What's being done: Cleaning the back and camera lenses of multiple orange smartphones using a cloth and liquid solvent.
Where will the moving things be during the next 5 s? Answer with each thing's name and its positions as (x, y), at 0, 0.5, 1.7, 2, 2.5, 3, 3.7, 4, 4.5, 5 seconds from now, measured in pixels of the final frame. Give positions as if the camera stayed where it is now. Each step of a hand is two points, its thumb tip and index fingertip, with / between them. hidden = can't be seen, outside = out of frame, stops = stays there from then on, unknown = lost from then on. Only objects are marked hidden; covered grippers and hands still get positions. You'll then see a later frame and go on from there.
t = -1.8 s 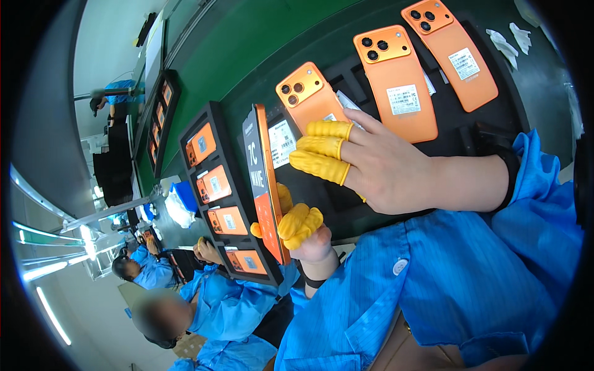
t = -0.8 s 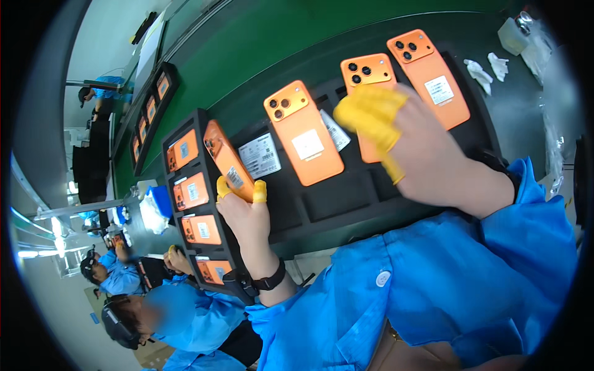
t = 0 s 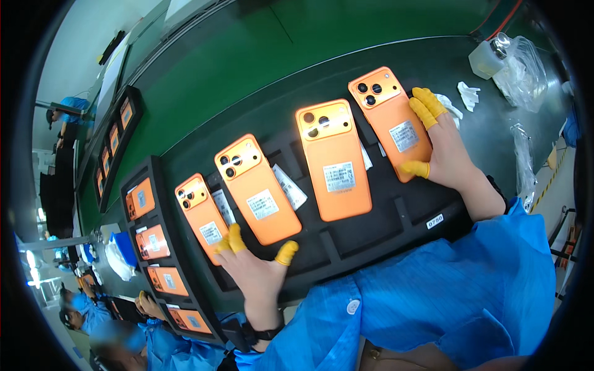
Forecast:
black foam tray: (316, 218) (316, 218) (308, 201) (306, 209) (302, 201) (259, 276) outside outside outside outside
orange smartphone: (203, 220) (204, 221) (211, 218) (206, 223) (195, 222) (180, 330) outside hidden outside outside
orange smartphone: (258, 191) (256, 188) (260, 193) (257, 198) (245, 189) (192, 292) outside outside outside outside
orange smartphone: (334, 160) (334, 160) (330, 156) (331, 163) (323, 150) (240, 224) outside outside outside outside
orange smartphone: (394, 125) (380, 113) (398, 127) (403, 137) (393, 103) (256, 142) outside outside outside outside
left hand: (294, 245)/(236, 226) (299, 247)/(244, 229) (225, 262)/(211, 256) (216, 268)/(211, 259) (225, 281)/(211, 264) (242, 366)/(223, 353) outside outside outside outside
right hand: (405, 162)/(414, 102) (402, 176)/(412, 102) (433, 160)/(442, 128) (438, 155)/(435, 132) (434, 148)/(434, 119) (374, 153)/(357, 113) (228, 370)/(202, 345) outside outside outside

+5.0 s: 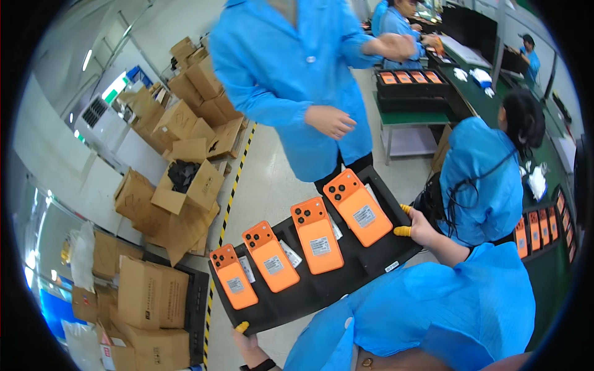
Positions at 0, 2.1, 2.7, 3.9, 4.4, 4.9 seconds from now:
black foam tray: (306, 269) (253, 165) (260, 163) (297, 164) (274, 138) (274, 138)
orange smartphone: (233, 276) (184, 128) (190, 113) (249, 119) (169, 116) (169, 116)
orange smartphone: (271, 257) (213, 136) (221, 127) (271, 130) (206, 122) (206, 122)
orange smartphone: (317, 236) (282, 160) (291, 167) (319, 151) (303, 137) (303, 137)
orange smartphone: (358, 208) (313, 179) (319, 192) (354, 155) (322, 158) (322, 158)
left hand: (244, 323)/(237, 310) (227, 152)/(236, 149) (240, 147)/(248, 147) (244, 155)/(245, 161) (254, 156)/(247, 157) (294, 123)/(297, 128)
right hand: (392, 233)/(390, 210) (275, 212)/(300, 206) (277, 230)/(296, 222) (367, 223)/(370, 221) (244, 256)/(248, 256) (201, 274)/(204, 276)

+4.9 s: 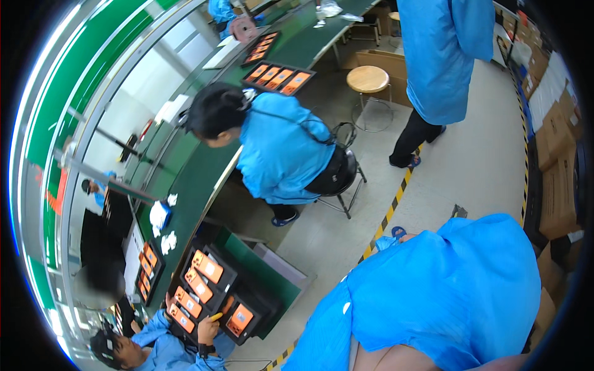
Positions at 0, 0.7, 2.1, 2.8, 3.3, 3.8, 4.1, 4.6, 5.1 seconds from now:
black foam tray: (278, 79) (278, 79) (287, 71) (300, 54) (302, 62) (293, 41) (293, 41) (301, 54) (302, 52)
orange smartphone: (295, 83) (295, 83) (275, 60) hidden hidden (299, 26) (299, 26) (312, 40) (314, 46)
orange smartphone: (279, 79) (279, 79) (283, 70) (305, 49) (310, 55) (298, 39) (298, 39) (300, 42) (301, 43)
orange smartphone: (267, 76) (267, 76) (289, 74) (296, 55) (300, 62) (292, 48) (292, 48) (296, 60) (294, 56)
orange smartphone: (257, 72) (257, 72) (306, 104) (288, 70) (286, 68) (275, 37) (275, 37) (283, 55) (286, 61)
black foam tray with four orange phones: (262, 48) (262, 48) (262, 48) (274, 50) (273, 50) (277, 45) stops
left hand: (218, 323)/(221, 321) (381, 175)/(375, 177) (316, 99)/(318, 104) (292, 75)/(294, 85) (292, 80)/(292, 91) (263, 58)/(265, 61) (293, 58)/(289, 62) (311, 52)/(303, 55) (311, 53)/(303, 55)
right hand: (397, 244)/(398, 243) (449, 189)/(450, 190) (306, 46)/(304, 45) (288, 49)/(287, 50) (274, 53)/(269, 52) outside (308, 16)/(304, 13) (309, 37)/(307, 37) (306, 43)/(304, 42)

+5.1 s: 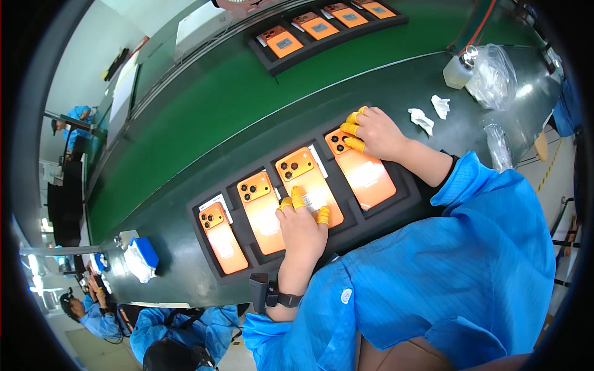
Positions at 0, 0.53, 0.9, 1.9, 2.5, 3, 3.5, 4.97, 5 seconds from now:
orange smartphone: (361, 169) (353, 171) (348, 145) (352, 146) (353, 145) (353, 146) (347, 143) (368, 136) (368, 136)
orange smartphone: (309, 188) (313, 192) (297, 178) (304, 172) (304, 172) (304, 172) (304, 172) (289, 162) (292, 163)
orange smartphone: (264, 212) (258, 215) (258, 215) (245, 206) (250, 196) stops
orange smartphone: (223, 238) (219, 239) (219, 239) (219, 239) (213, 232) (218, 235) (203, 226) (207, 212) (207, 212)
left hand: (320, 212)/(298, 204) (292, 180)/(287, 177) (274, 171)/(275, 165) (265, 218)/(232, 217) (227, 241)/(203, 245) (233, 237)/(205, 240) (214, 223)/(180, 228) (308, 190)/(287, 160) (307, 192)/(293, 158)
right hand: (351, 142)/(349, 132) (341, 136)/(339, 125) (338, 115)/(332, 104) (352, 124)/(346, 103) (353, 129)/(347, 107) (351, 127)/(349, 98) (344, 111)/(348, 90) (369, 96)/(346, 90) (370, 95)/(347, 90)

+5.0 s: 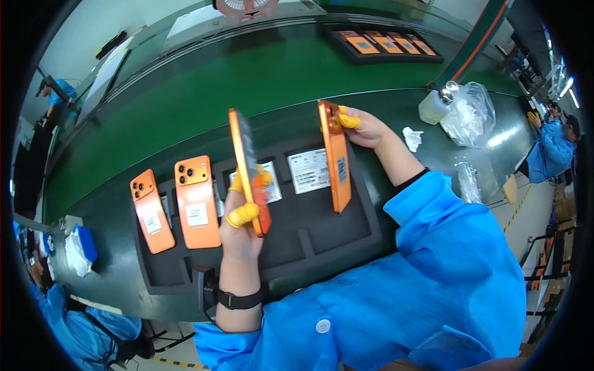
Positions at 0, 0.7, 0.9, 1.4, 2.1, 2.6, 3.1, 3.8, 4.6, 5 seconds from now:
orange smartphone: (335, 157) (337, 156) (337, 156) (328, 157) (322, 162) (314, 166) stops
orange smartphone: (249, 172) (268, 178) (252, 170) (257, 178) (246, 178) (246, 178) (251, 179) (262, 177) (259, 174) (253, 178)
left hand: (258, 203)/(251, 167) (279, 220)/(265, 167) (283, 204)/(243, 169) (281, 209)/(236, 188) (267, 212)/(228, 194) (269, 211)/(226, 195) (277, 216)/(230, 195) (278, 230)/(243, 216) (271, 227)/(247, 218) (225, 231)/(183, 227)
right hand: (344, 115)/(321, 108) (343, 113)/(323, 110) (343, 113)/(324, 109) (335, 117)/(319, 112) (314, 125)/(307, 110) (300, 136)/(303, 114) (314, 131)/(309, 113) (328, 132)/(318, 116) (328, 130)/(320, 114) (327, 122)/(323, 105)

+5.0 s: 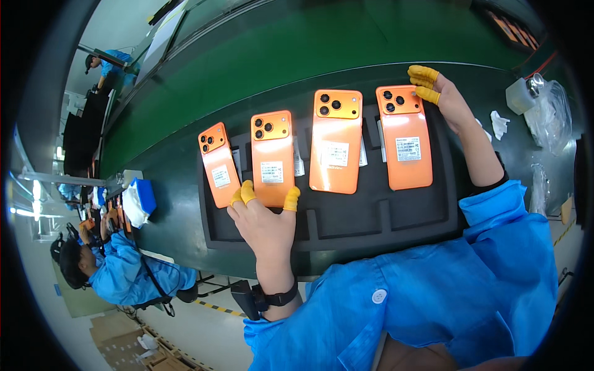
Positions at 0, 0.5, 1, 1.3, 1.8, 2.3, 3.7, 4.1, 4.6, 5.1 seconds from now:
orange smartphone: (273, 159) (256, 158) (256, 157) (255, 155) (266, 157) (266, 167) (269, 170) (266, 176) (267, 177) (268, 151)
orange smartphone: (220, 165) (220, 165) (220, 165) (220, 165) (222, 162) (222, 157) (199, 200) (191, 204) (191, 203) (200, 170)
left hand: (298, 192)/(253, 185) (273, 201)/(244, 188) (269, 199)/(250, 192) (270, 196)/(249, 189) (231, 175)/(206, 174) (241, 170)/(220, 175) (184, 222)/(208, 186) (188, 229)/(190, 197) (185, 226)/(191, 194) (196, 177)/(205, 168)
right hand: (415, 89)/(411, 70) (409, 95)/(404, 79) (417, 87)/(414, 69) (283, 191)/(292, 164) (275, 163)/(267, 155) (284, 158)/(269, 170) (287, 164)/(273, 182) (286, 166)/(269, 183) (286, 166)/(270, 184) (281, 145)/(278, 134)

